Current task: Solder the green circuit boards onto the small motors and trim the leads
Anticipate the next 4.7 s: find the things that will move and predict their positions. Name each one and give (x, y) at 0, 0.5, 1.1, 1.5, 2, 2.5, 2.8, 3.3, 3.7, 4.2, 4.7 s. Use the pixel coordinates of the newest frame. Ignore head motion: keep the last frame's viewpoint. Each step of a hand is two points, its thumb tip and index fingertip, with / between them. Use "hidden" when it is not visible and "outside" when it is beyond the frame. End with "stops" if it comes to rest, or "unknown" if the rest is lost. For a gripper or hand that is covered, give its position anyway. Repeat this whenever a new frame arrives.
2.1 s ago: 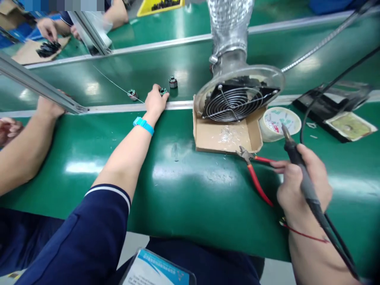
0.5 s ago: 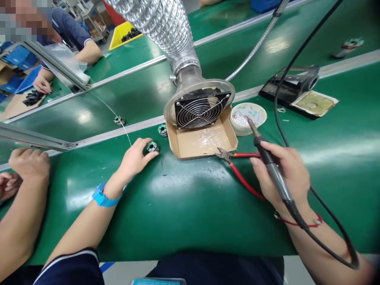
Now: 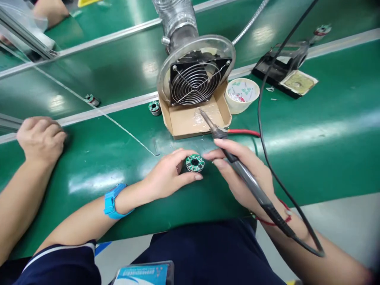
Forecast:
soldering iron: (239, 166) (230, 158) (218, 158) (208, 156) (201, 163) (203, 165) (225, 158) (245, 173) (244, 174) (240, 165) (257, 138)
small motor with green circuit board: (194, 164) (201, 173) (196, 165) (193, 158) (193, 156) stops
thin silver solder wire: (104, 113) (115, 126) (111, 120) (108, 120) (108, 114) (104, 122) (107, 122) (113, 119) (115, 121) (118, 120) (119, 120)
left hand: (201, 176)/(200, 158) (213, 189)/(206, 170) (198, 173)/(198, 161) (189, 164)/(193, 144) (189, 162)/(191, 143) (185, 174)/(184, 140) (179, 154)/(181, 158) (175, 156)/(178, 157) (183, 157)/(189, 150) (188, 158)/(195, 147) (190, 161)/(194, 142)
right hand: (216, 163)/(215, 140) (205, 161)/(200, 139) (193, 168)/(199, 140) (197, 163)/(192, 140) (196, 159)/(187, 150) (191, 166)/(186, 154) (208, 158)/(206, 140) (230, 171)/(228, 161) (227, 170)/(226, 161) (228, 161)/(227, 155) (239, 140)/(244, 117)

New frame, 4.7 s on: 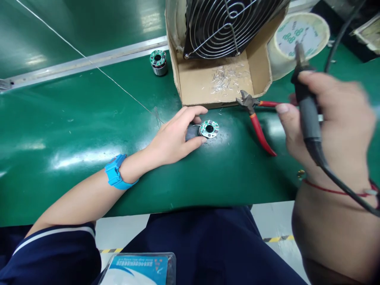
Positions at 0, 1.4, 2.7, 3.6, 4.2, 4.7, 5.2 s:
soldering iron: (308, 111) (287, 123) (334, 109) (285, 140) (252, 137) (237, 126) (215, 137)
small motor with green circuit board: (159, 63) (159, 63) (151, 83) (224, 155) (215, 142) (215, 126) (214, 128)
small motor with green circuit board: (207, 130) (213, 133) outside stops
small motor with green circuit board: outside outside outside outside outside (114, 24) (152, 85)
thin silver solder wire: (100, 69) (91, 61) (4, 39) (73, 64) (74, 54) (43, 11) outside
left hand: (200, 139)/(208, 114) (213, 144)/(211, 122) (163, 98)/(158, 72) (231, 170)/(233, 150) (214, 154)/(214, 137) (134, 29)/(107, 8) (153, 93)/(144, 68)
right hand: (276, 114)/(296, 78) (252, 131)/(262, 112) (297, 103)/(310, 87) (231, 139)/(231, 109) (213, 148)/(229, 109) (216, 135)/(214, 110) (217, 130)/(201, 121)

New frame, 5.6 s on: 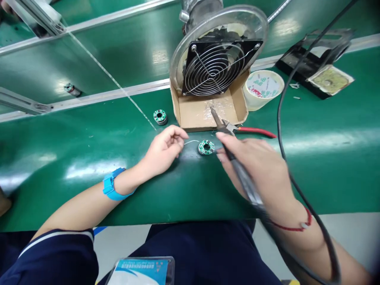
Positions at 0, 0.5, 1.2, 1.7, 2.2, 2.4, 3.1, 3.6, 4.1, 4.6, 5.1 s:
soldering iron: (236, 162) (267, 175) (263, 175) (264, 166) (296, 139) (286, 135) (255, 161) (265, 137) (271, 138) (280, 137) (288, 149)
red-handled side cutters: (240, 133) (240, 133) (240, 133) (240, 133) (240, 133) (240, 133) (233, 164) (243, 132) stops
small motor with green circuit board: (206, 148) (206, 148) (206, 148) (204, 148) (204, 148) (205, 149) (204, 156) (186, 126) (121, 71) (105, 76) (105, 76)
small motor with green circuit board: (311, 20) (311, 20) (311, 20) (311, 20) (311, 20) (311, 20) (311, 20) (311, 20) (311, 20) (144, 47) (150, 139)
thin silver solder wire: (116, 83) (124, 94) (131, 98) (128, 104) (129, 105) (126, 103) (127, 110) (118, 95) (73, 71) (88, 56) (77, 86)
left hand: (182, 146)/(184, 140) (187, 147)/(195, 143) (189, 148)/(200, 145) (199, 154)/(209, 141) (201, 156)/(209, 137) (202, 157)/(208, 142) (204, 164)/(204, 151) (190, 134)/(184, 114) (133, 80)/(123, 69) (151, 75)/(143, 58) (154, 146)/(155, 135)
right hand: (221, 155)/(214, 138) (243, 170)/(244, 159) (243, 171)/(244, 159) (244, 159)/(244, 152) (265, 137)/(276, 111) (258, 137)/(268, 112) (240, 171)/(236, 156) (238, 146)/(250, 130) (254, 136)/(259, 116) (264, 135)/(268, 113) (261, 147)/(276, 125)

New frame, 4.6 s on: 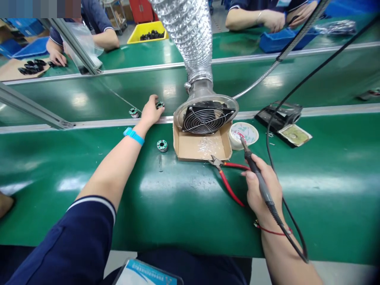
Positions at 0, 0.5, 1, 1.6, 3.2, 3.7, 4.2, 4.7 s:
soldering iron: (258, 176) (260, 188) (236, 194) (228, 195) (235, 214) (234, 204) (252, 172) (252, 182)
red-handled side cutters: (225, 171) (225, 171) (225, 171) (225, 171) (225, 171) (225, 171) (225, 171) (235, 182)
small motor with green circuit board: (160, 105) (152, 164) (204, 195) (203, 201) (194, 182) stops
thin silver solder wire: (119, 96) (108, 119) (134, 139) (139, 143) (146, 135) (138, 139) (137, 136) (139, 140)
left hand: (162, 111)/(157, 99) (155, 169)/(157, 159) (210, 209)/(211, 190) (211, 219)/(207, 195) (183, 181)/(193, 175) (188, 186)/(195, 177) (191, 188)/(197, 173) (196, 193)/(198, 179)
right hand: (245, 172)/(248, 155) (241, 183)/(250, 166) (212, 190)/(213, 167) (207, 193)/(204, 174) (223, 208)/(221, 198) (225, 200)/(223, 192) (242, 173)/(246, 154) (235, 191)/(237, 176)

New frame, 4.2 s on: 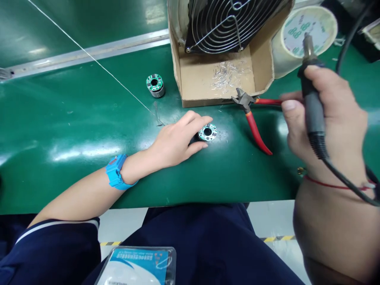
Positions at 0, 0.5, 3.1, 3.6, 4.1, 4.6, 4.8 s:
soldering iron: (312, 103) (290, 124) (312, 109) (305, 118) (297, 128) (286, 142) (283, 140)
red-handled side cutters: (255, 111) (262, 127) (258, 109) stops
small motor with green circuit board: (156, 85) (156, 85) (156, 85) (156, 85) (160, 108) (218, 143) (222, 150)
small motor with green circuit board: (206, 133) (209, 135) (173, 73) (88, 18) (49, 2) stops
thin silver solder wire: (101, 66) (101, 69) (80, 31) (19, 16) (51, 24) (74, 61) (75, 66)
left hand: (201, 142)/(209, 121) (209, 147)/(212, 129) (186, 98)/(179, 68) (107, 37)/(85, 10) (162, 118)/(164, 99) (218, 159)/(224, 135) (223, 166)/(227, 140)
right hand: (288, 109)/(307, 71) (257, 139)/(266, 119) (286, 113)/(313, 78) unknown

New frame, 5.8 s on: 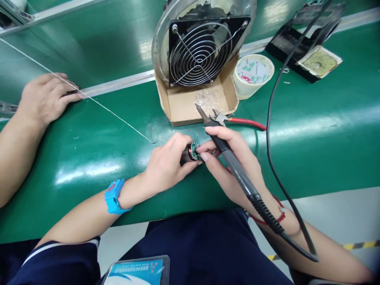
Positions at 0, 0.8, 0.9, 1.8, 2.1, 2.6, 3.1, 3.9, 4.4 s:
soldering iron: (230, 158) (206, 153) (209, 158) (253, 167) (251, 167) (250, 159) (280, 129) (250, 150) (256, 140)
red-handled side cutters: (232, 123) (232, 123) (232, 123) (232, 123) (232, 123) (232, 123) (232, 123) (225, 155) (233, 135)
small motor with green circuit board: (192, 152) (194, 144) (194, 143) (195, 144) (195, 144) (196, 143) (195, 143) (195, 150) (189, 137)
thin silver solder wire: (95, 101) (86, 102) (85, 103) (102, 102) (106, 103) (114, 106) (112, 106) (113, 108) (100, 101)
left hand: (194, 157)/(191, 146) (177, 159)/(178, 127) (178, 163)/(180, 128) (177, 146)/(181, 150) (182, 145)/(187, 146) (190, 149)/(196, 137) (190, 151)/(195, 132) (200, 159)/(195, 144) (193, 147)/(188, 127)
right hand: (205, 154)/(207, 130) (195, 150)/(187, 139) (191, 156)/(184, 139) (229, 163)/(231, 151) (228, 162)/(229, 151) (234, 153)/(233, 145) (260, 129)/(271, 98) (233, 164)/(229, 147) (234, 144)/(240, 129)

